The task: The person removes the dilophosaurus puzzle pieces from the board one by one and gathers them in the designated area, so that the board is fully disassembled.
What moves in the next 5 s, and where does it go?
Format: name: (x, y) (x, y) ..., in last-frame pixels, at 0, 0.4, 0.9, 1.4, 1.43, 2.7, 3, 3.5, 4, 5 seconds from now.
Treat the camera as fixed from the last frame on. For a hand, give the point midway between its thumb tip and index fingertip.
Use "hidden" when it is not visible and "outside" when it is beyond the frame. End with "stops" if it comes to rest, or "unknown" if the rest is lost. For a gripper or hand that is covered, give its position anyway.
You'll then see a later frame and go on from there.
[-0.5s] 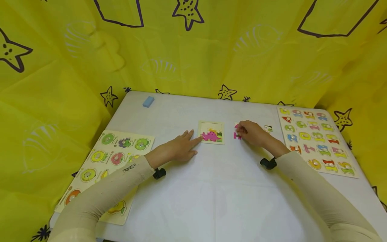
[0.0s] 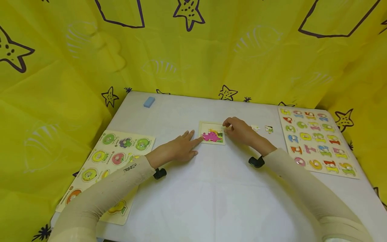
pink and yellow puzzle piece: (212, 134) (212, 134) (213, 133) (212, 133) (212, 133) (213, 133) (213, 132) (219, 125) (248, 130) (254, 140)
right hand: (227, 129) (216, 129) (214, 131) (213, 131) (213, 131) (214, 130) (216, 129) (226, 122) (254, 125) (256, 135)

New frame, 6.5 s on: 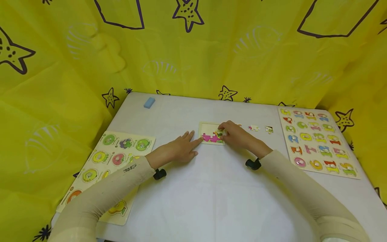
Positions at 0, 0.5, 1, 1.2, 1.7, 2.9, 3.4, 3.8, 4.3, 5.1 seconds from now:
cream, orange and green puzzle piece: (218, 134) (219, 134) (219, 133) (219, 132) (218, 132) (264, 131) (267, 140) stops
right hand: (223, 133) (222, 133) (221, 134) (222, 133) (222, 131) (270, 128) (273, 138) (273, 138) (273, 138) (236, 132)

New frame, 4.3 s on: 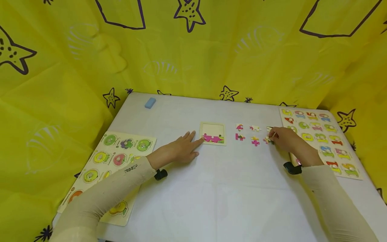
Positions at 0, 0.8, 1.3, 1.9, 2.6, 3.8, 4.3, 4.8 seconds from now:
pink puzzle piece with green corner: (207, 138) (207, 138) (207, 138) (207, 138) (207, 136) (222, 129) (242, 146) (241, 150)
right hand: (274, 138) (237, 132) (211, 135) (211, 136) (210, 135) (226, 126) (246, 143) (244, 147)

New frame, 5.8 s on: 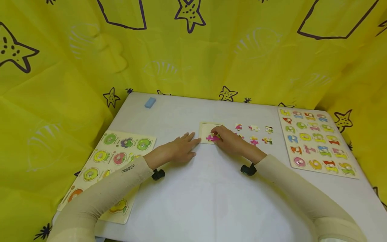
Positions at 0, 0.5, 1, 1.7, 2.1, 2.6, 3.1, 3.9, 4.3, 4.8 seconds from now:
mostly pink puzzle piece: (212, 138) (212, 138) (212, 138) (212, 138) (213, 137) (234, 136) (256, 150) (256, 153) stops
right hand: (217, 137) (216, 138) (216, 138) (216, 136) (218, 136) (240, 136) (262, 148) (260, 151) (258, 150) (235, 137)

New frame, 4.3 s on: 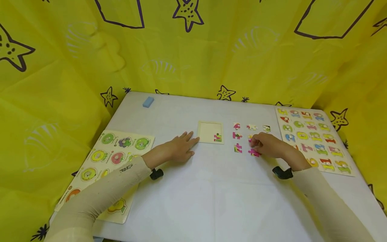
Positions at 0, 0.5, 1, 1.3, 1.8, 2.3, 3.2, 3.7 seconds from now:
green and pink puzzle piece: (218, 138) (218, 138) (218, 138) (218, 137) (218, 137) (218, 136) (229, 135) (265, 144)
right hand: (256, 148) (233, 136) (219, 137) (219, 137) (219, 136) (219, 138) (234, 134) (269, 142)

